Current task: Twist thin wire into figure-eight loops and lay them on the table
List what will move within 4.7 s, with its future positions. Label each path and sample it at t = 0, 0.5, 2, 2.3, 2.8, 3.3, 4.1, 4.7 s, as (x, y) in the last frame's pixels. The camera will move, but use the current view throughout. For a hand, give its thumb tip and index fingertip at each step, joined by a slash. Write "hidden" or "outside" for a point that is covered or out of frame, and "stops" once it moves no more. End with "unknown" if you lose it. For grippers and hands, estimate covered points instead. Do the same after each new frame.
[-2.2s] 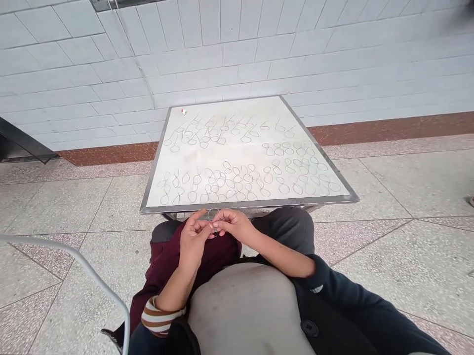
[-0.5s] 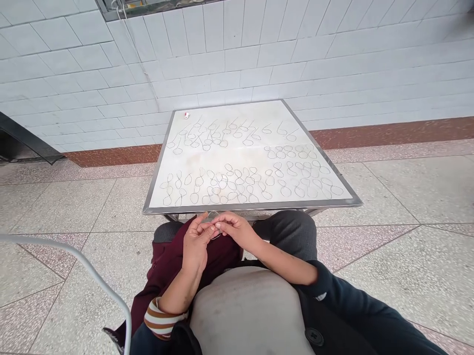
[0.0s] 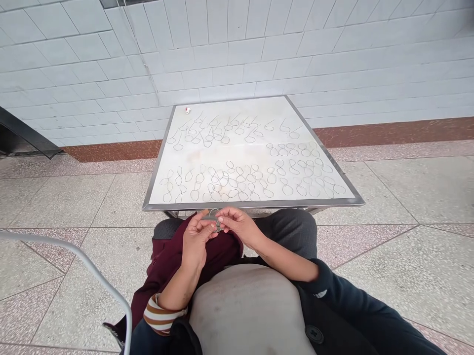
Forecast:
left hand: (215, 223)/(208, 212) (215, 223)/(209, 212) (214, 222)/(206, 212) (214, 222)/(208, 212) (213, 222)/(206, 212) (213, 221)/(205, 208) (207, 216)/(199, 207) (208, 215)/(201, 203)
right hand: (219, 218)/(217, 216) (218, 218)/(219, 219) (218, 222)/(216, 209) (218, 223)/(214, 212) (216, 224)/(215, 226) (220, 218)/(217, 208) (211, 225)/(211, 225) (218, 218)/(216, 218)

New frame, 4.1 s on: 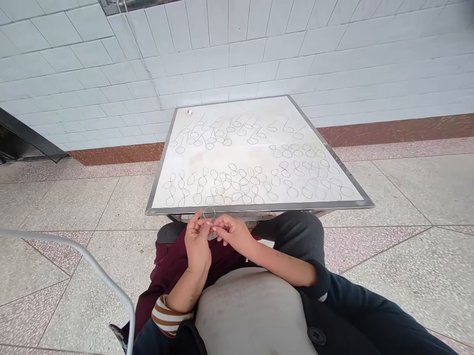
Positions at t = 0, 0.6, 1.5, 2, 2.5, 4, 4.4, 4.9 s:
thin wire figure-eight loop: (210, 223) (214, 219) (270, 149) (269, 147) stops
right hand: (214, 229)/(214, 229) (221, 222)/(219, 222) (269, 151)/(271, 152) (265, 153)/(268, 150) (257, 167)/(254, 168) (279, 192)/(274, 192) (271, 150)/(271, 152) (269, 149)/(269, 151)

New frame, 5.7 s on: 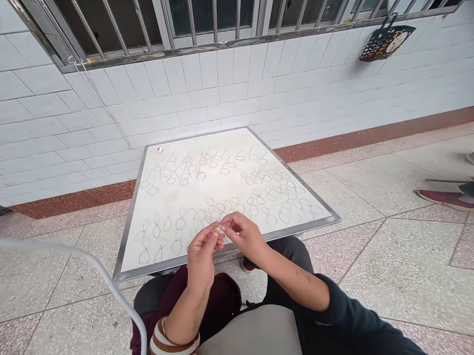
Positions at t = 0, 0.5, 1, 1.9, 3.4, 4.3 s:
thin wire figure-eight loop: (221, 230) (225, 240) (226, 238) (225, 239) (240, 179) (240, 182)
left hand: (216, 232)/(216, 224) (223, 238)/(225, 234) (222, 238)/(215, 221) (224, 241)/(214, 223) (220, 238)/(218, 231) (219, 239)/(217, 233)
right hand: (223, 227)/(222, 226) (224, 233)/(221, 232) (225, 231)/(225, 233) (224, 235)/(226, 242) (237, 182)/(239, 181) (241, 186)/(241, 187)

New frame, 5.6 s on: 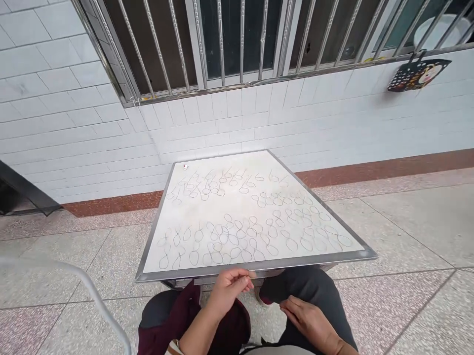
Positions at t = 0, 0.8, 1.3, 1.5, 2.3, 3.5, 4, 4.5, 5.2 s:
thin wire with loop and tail: (178, 199) (178, 199) (180, 205) (180, 208) (212, 261) (232, 280) (229, 272) (235, 280) (235, 283)
left hand: (249, 275)/(255, 277) (157, 229)/(156, 224) (156, 232)/(153, 227) (158, 232)/(156, 227) (200, 260)/(200, 242) (231, 285)/(234, 273) (225, 279)/(222, 262) (229, 282)/(213, 255) (230, 280)/(216, 259)
right hand: (285, 308)/(281, 311) (211, 207)/(210, 209) (183, 207)/(182, 209) (184, 210)/(183, 211) (216, 260)/(218, 251) (236, 288)/(240, 286) (236, 288)/(237, 289) stops

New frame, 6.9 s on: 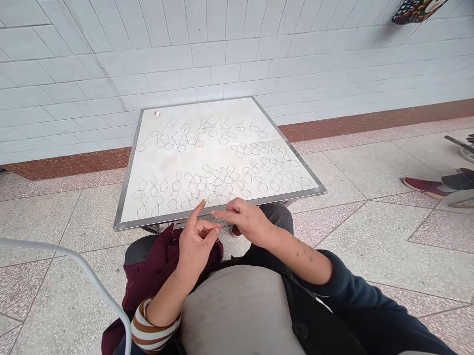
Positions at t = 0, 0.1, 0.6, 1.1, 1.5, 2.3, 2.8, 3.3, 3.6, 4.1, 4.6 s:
thin wire with loop and tail: (218, 224) (218, 224) (219, 228) (221, 229) (221, 229) (218, 228) (219, 230) (219, 234) stops
right hand: (230, 218)/(213, 215) (230, 219)/(215, 217) (229, 225)/(217, 224) (225, 224)/(213, 221) (229, 221)/(220, 226) (223, 222)/(212, 217) (226, 223)/(210, 214) (223, 222)/(212, 217) (224, 225)/(214, 226) (224, 224)/(214, 226) (222, 227)/(216, 232)

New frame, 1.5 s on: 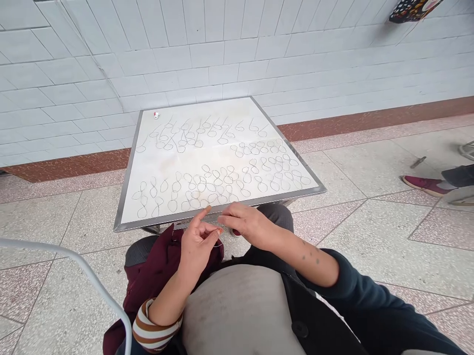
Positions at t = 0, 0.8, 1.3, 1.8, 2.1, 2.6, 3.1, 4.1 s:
right hand: (229, 221)/(220, 226) (223, 222)/(212, 217) (226, 223)/(210, 214) (223, 222)/(212, 217) (224, 225)/(214, 226) (224, 224)/(215, 226) (223, 227)/(217, 232) (220, 225)/(210, 223)

